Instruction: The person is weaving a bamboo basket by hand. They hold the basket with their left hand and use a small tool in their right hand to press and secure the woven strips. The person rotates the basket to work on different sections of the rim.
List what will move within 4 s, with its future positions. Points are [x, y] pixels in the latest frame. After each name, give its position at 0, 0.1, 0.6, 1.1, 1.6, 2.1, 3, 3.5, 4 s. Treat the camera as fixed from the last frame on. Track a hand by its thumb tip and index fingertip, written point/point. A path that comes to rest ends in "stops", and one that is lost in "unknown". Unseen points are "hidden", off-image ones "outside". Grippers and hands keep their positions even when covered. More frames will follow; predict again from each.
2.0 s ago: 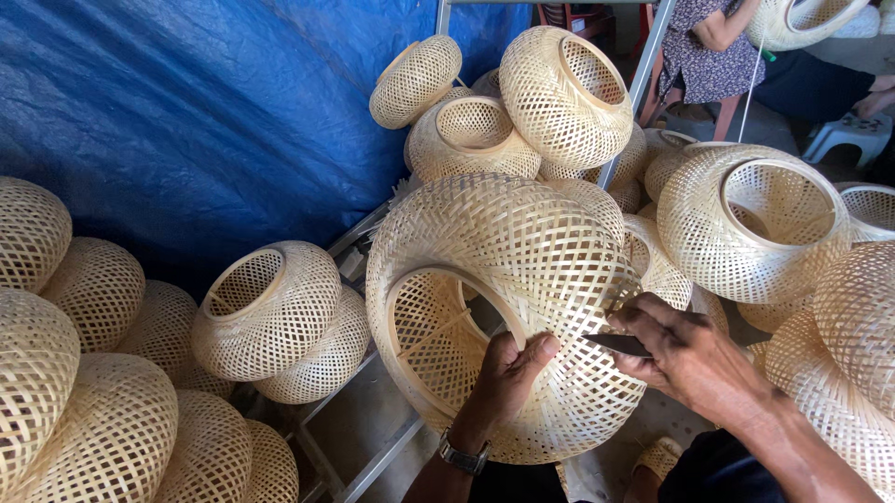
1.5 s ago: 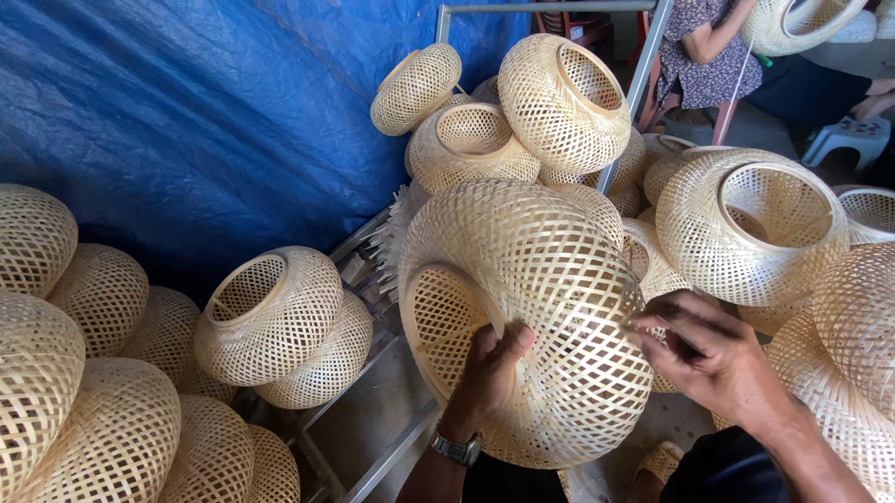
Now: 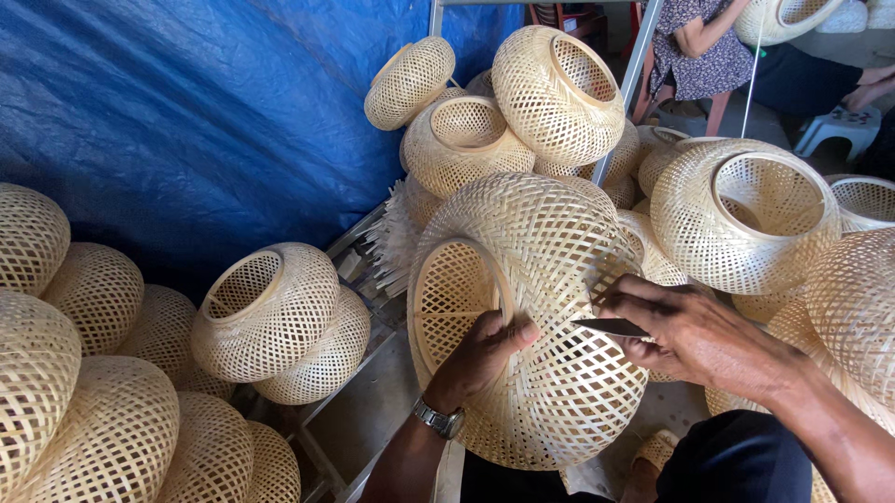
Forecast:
large round woven bamboo basket: [529, 320] [529, 319] [513, 315] [514, 317] [516, 318] [514, 319] [525, 317] [498, 283] [492, 276]
knife with wooden handle: [649, 331] [660, 337] [658, 324] [643, 321] [616, 325] [645, 298] [678, 351] [682, 363] [669, 329]
left hand: [534, 330]/[544, 335] [532, 331]/[540, 336] [541, 345]/[530, 367] [541, 346]/[539, 340] [537, 349]/[533, 343] [527, 349]/[527, 345] [476, 263]/[484, 257] [485, 261]/[498, 243] [489, 280]/[500, 260]
right hand: [624, 349]/[596, 313] [622, 341]/[605, 316] [606, 316]/[617, 272] [603, 335]/[586, 312] [589, 340]/[565, 316] [605, 315]/[586, 293] [625, 350]/[650, 285] [636, 341]/[637, 317] [621, 322]/[626, 308]

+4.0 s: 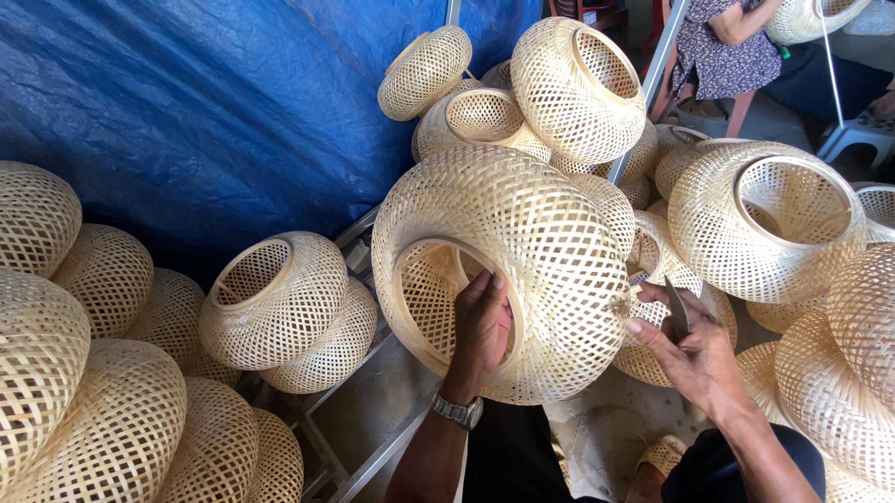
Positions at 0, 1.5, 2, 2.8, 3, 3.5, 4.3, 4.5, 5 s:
large round woven bamboo basket: [501, 275] [490, 305] [483, 308] [513, 311] [521, 314] [509, 313] [504, 305] [512, 307] [511, 307]
knife with wooden handle: [682, 335] [634, 335] [632, 331] [685, 319] [685, 323] [651, 346] [649, 358] [645, 363] [669, 335]
left hand: [497, 279]/[509, 259] [526, 316]/[537, 315] [531, 320]/[542, 308] [522, 320]/[534, 309] [518, 315]/[528, 295] [553, 319]/[535, 300] [549, 316]/[533, 303] [547, 314]/[531, 299] [540, 303]/[532, 296]
right hand: [632, 326]/[638, 312] [598, 335]/[581, 305] [605, 337]/[579, 307] [637, 306]/[632, 311] [633, 315]/[630, 316] [609, 339]/[599, 316] [637, 346]/[602, 332] [636, 350]/[604, 335] [618, 321]/[615, 314]

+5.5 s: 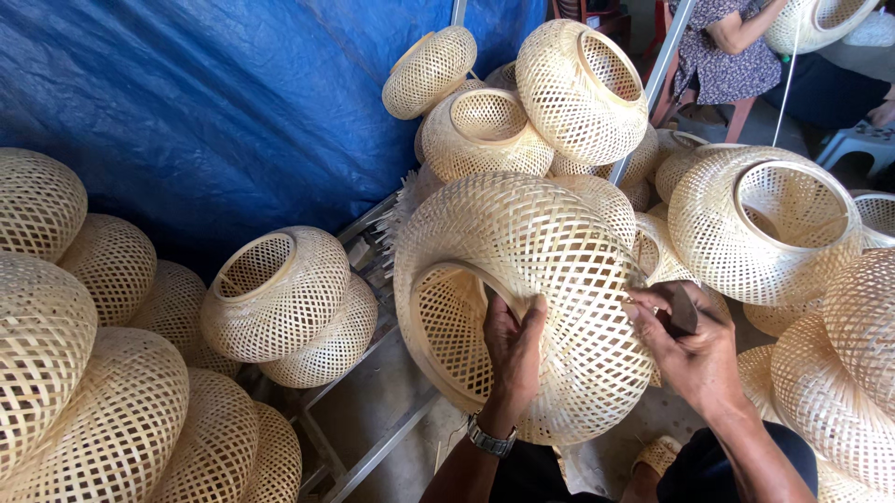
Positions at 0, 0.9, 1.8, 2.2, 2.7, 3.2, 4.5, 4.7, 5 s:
large round woven bamboo basket: [523, 307] [487, 297] [516, 309] [513, 304] [499, 305] [509, 315] [537, 281] [533, 272] [531, 265]
knife with wooden handle: [685, 321] [666, 313] [666, 334] [653, 341] [683, 330] [648, 348] [658, 349] [689, 328] [717, 334]
left hand: [539, 301]/[531, 286] [545, 339]/[535, 320] [537, 361]/[537, 326] [539, 361]/[539, 326] [543, 364]/[539, 336] [534, 354]/[529, 337] [567, 335]/[551, 290] [556, 318]/[541, 284] [539, 313]/[526, 283]
right hand: [631, 318]/[627, 302] [606, 326]/[600, 291] [604, 379]/[594, 315] [601, 383]/[589, 321] [620, 313]/[642, 252] [601, 342]/[620, 286] [625, 368]/[611, 323] [650, 327]/[642, 310] [672, 331]/[666, 332]

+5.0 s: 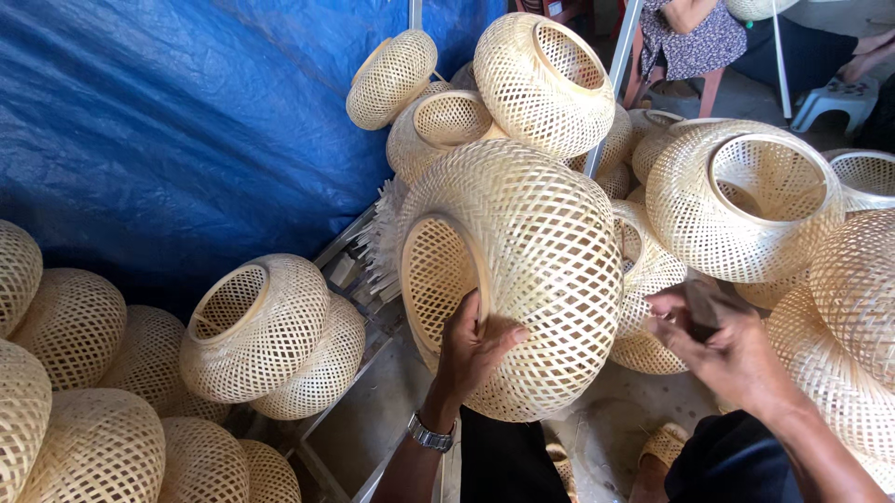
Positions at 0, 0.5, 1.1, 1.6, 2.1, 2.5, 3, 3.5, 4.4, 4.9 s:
large round woven bamboo basket: [510, 279] [515, 278] [490, 291] [491, 306] [498, 312] [500, 303] [496, 292] [505, 299] [497, 284] [513, 299]
knife with wooden handle: [709, 330] [684, 312] [634, 354] [627, 367] [636, 367] [649, 333] [655, 331] [654, 338] [686, 340] [657, 325]
left hand: [524, 330]/[508, 299] [525, 336]/[510, 307] [553, 371]/[526, 325] [498, 347]/[495, 328] [523, 314]/[501, 280] [548, 322]/[529, 279] [556, 319]/[536, 276] [559, 320]/[544, 279] [512, 306]/[499, 273] [519, 320]/[513, 284]
right hand: [663, 331]/[657, 332] [638, 325]/[629, 302] [583, 343]/[612, 282] [572, 354]/[607, 297] [590, 357]/[618, 311] [607, 353]/[586, 321] [614, 355]/[577, 316] [614, 361]/[584, 314] [640, 329]/[632, 309] [617, 333]/[599, 307]

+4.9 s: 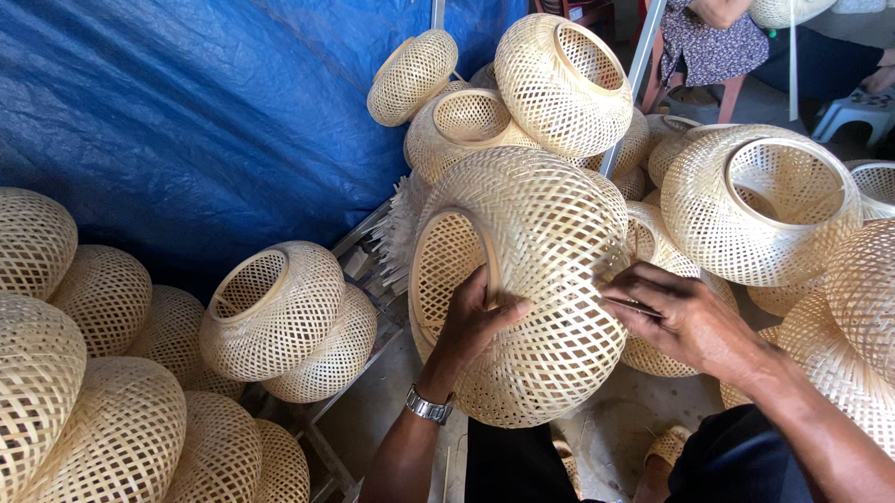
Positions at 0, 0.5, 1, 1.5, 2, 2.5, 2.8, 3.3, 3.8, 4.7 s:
large round woven bamboo basket: [520, 286] [517, 280] [509, 280] [505, 297] [527, 303] [504, 299] [487, 286] [482, 288] [481, 301] [475, 303]
knife with wooden handle: [660, 316] [647, 326] [666, 340] [645, 365] [661, 390] [690, 363] [715, 340] [706, 341] [671, 330] hidden
left hand: [525, 306]/[520, 272] [533, 308]/[528, 266] [527, 326]/[515, 294] [558, 359]/[544, 324] [497, 284]/[498, 258] [520, 277]/[512, 244] [523, 281]/[513, 246] [521, 282]/[511, 246] [514, 283]/[504, 252] [522, 285]/[505, 249]
right hand: [620, 322]/[604, 297] [609, 340]/[594, 300] [619, 316]/[624, 303] [592, 365]/[624, 292] [622, 381]/[654, 320] [707, 345]/[702, 304] [633, 347]/[634, 280] [617, 345]/[589, 278] [622, 331]/[607, 270] [617, 331]/[598, 287]

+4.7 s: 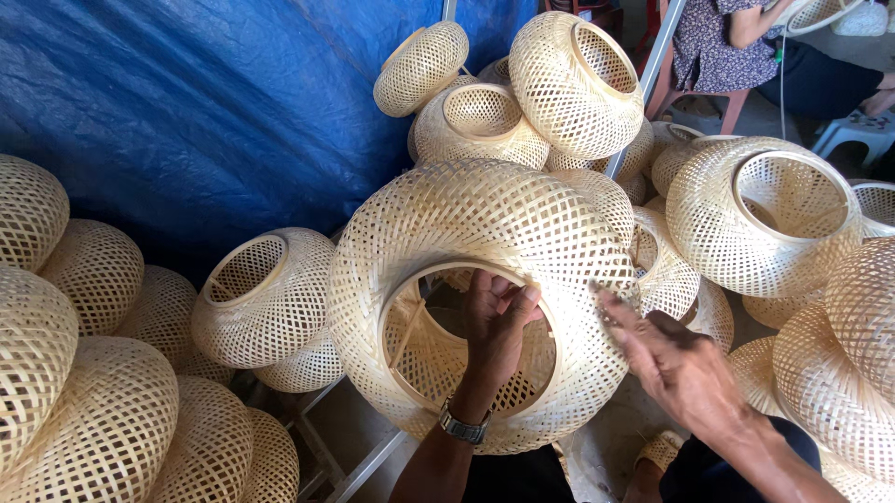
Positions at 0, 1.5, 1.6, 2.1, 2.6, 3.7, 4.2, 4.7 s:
large round woven bamboo basket: [482, 305] [491, 305] [489, 307] [489, 286] [498, 295] [489, 280] [497, 293] [499, 291]
knife with wooden handle: hidden hidden hidden [707, 363] [706, 360] [718, 373] [704, 374] [735, 360]
left hand: [532, 289]/[516, 251] [540, 296]/[524, 257] [547, 298]/[530, 259] [583, 332]/[570, 286] [577, 338]/[572, 295] [589, 343]/[570, 287] [583, 348]/[573, 300] [584, 344]/[573, 292]
right hand: [626, 341]/[609, 295] [623, 349]/[614, 302] [630, 347]/[626, 297] [605, 355]/[581, 279] [625, 329]/[583, 297] [608, 367]/[596, 277] [620, 352]/[588, 300] [658, 358]/[626, 324]

